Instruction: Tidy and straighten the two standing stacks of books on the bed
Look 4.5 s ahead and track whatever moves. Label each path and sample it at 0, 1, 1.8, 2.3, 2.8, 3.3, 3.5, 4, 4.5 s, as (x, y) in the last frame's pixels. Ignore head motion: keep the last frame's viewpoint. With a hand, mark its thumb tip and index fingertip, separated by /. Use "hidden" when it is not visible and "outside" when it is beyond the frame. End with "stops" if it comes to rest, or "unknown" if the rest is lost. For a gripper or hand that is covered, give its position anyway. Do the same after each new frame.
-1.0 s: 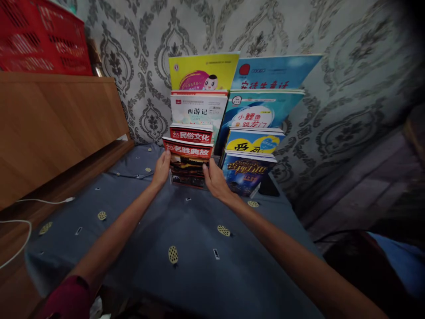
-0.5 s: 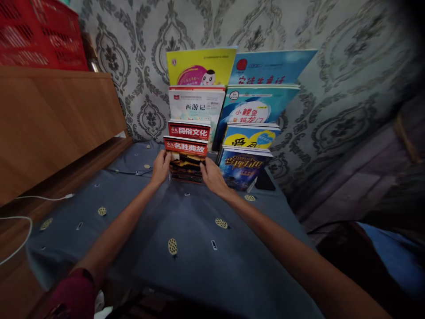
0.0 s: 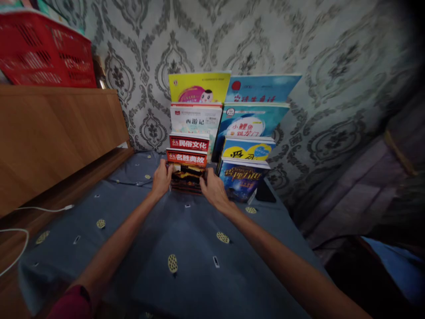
left hand: (171, 165)/(171, 165) (173, 163)/(174, 152) (171, 167)/(167, 151) (171, 165)/(172, 155) (169, 156)/(172, 151) (170, 158)/(172, 151) (171, 159)/(173, 152) (175, 161)/(174, 148) (175, 160)/(178, 152)
right hand: (202, 177)/(202, 173) (205, 172)/(200, 155) (205, 166)/(206, 156) (201, 175)/(200, 163) (200, 165)/(206, 154) (201, 164)/(205, 153) (202, 164)/(205, 155) (196, 165)/(199, 149) (195, 164)/(193, 152)

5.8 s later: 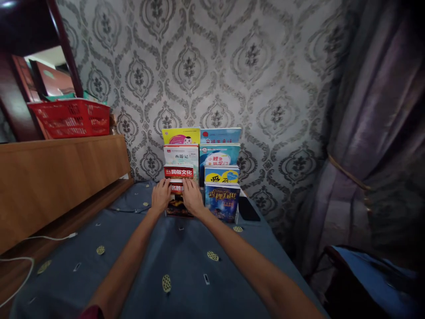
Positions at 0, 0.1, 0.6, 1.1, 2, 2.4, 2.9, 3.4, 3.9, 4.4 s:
left hand: (170, 186)/(170, 180) (169, 186)/(170, 180) (169, 184)/(170, 178) (167, 189)/(167, 182) (166, 181)/(167, 175) (165, 170)/(168, 165) (165, 168)/(165, 163) (167, 169)/(173, 164) (168, 168)/(174, 164) (170, 166)/(173, 166)
right hand: (184, 190)/(182, 179) (184, 189)/(182, 179) (188, 189)/(184, 177) (189, 193)/(193, 186) (189, 183)/(193, 178) (192, 173)/(192, 169) (193, 172)/(194, 165) (189, 172)/(184, 163) (187, 171)/(184, 162) (186, 169)/(184, 163)

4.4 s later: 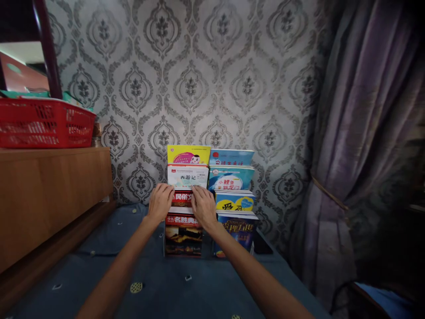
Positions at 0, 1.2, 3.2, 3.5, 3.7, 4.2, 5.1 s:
left hand: (173, 191)/(175, 190) (169, 164)/(171, 166) (171, 154)/(177, 160) (170, 154)/(178, 159) (172, 155)/(180, 160) (178, 156)/(183, 159) (208, 147)/(197, 152)
right hand: (193, 195)/(189, 187) (193, 177)/(189, 172) (208, 146)/(210, 151) (209, 145)/(204, 144) (199, 177)/(196, 177) (199, 178)/(195, 176) (199, 182)/(193, 176)

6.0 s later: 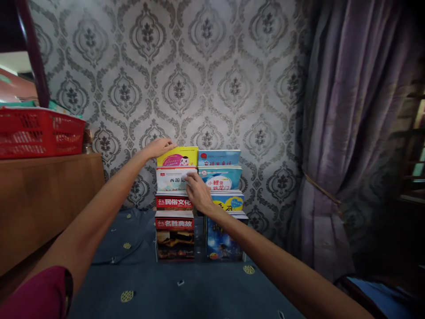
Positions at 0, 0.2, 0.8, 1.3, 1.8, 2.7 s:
left hand: (176, 145)/(172, 149) (157, 143)/(158, 148) (175, 162)/(178, 162) (206, 171)/(205, 169) (209, 156)/(207, 154) (216, 150)/(209, 153)
right hand: (188, 186)/(181, 179) (189, 186)/(181, 181) (217, 182)/(208, 175) (233, 169)/(234, 163) (234, 162)/(233, 161) (230, 154)/(225, 160)

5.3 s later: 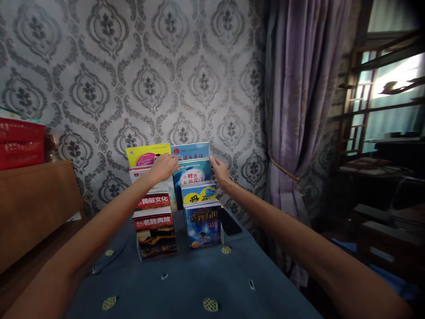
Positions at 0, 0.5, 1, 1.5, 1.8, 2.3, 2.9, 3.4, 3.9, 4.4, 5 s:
left hand: (179, 165)/(176, 164) (176, 162)/(178, 160) (160, 168)/(162, 164) (176, 189)/(181, 187) (183, 197)/(177, 182) (188, 203)/(181, 187) (189, 218)/(180, 203) (192, 222)/(184, 204) (194, 223)/(183, 205) (136, 207)/(129, 194) (140, 206)/(138, 195)

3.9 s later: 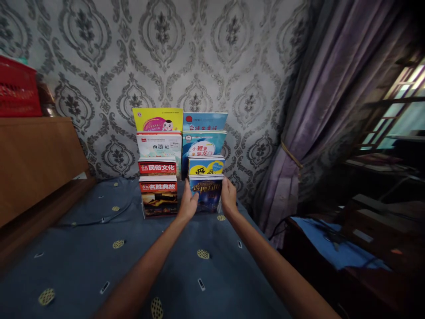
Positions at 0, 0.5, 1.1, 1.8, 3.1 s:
left hand: (198, 193)/(188, 176) (144, 171)/(137, 159) (146, 172)/(144, 162) (143, 173)/(145, 162) (127, 181)/(130, 173)
right hand: (225, 177)/(218, 175) (180, 174)/(178, 165) (174, 167)/(172, 164) (172, 167)/(172, 168) (203, 200)/(198, 197)

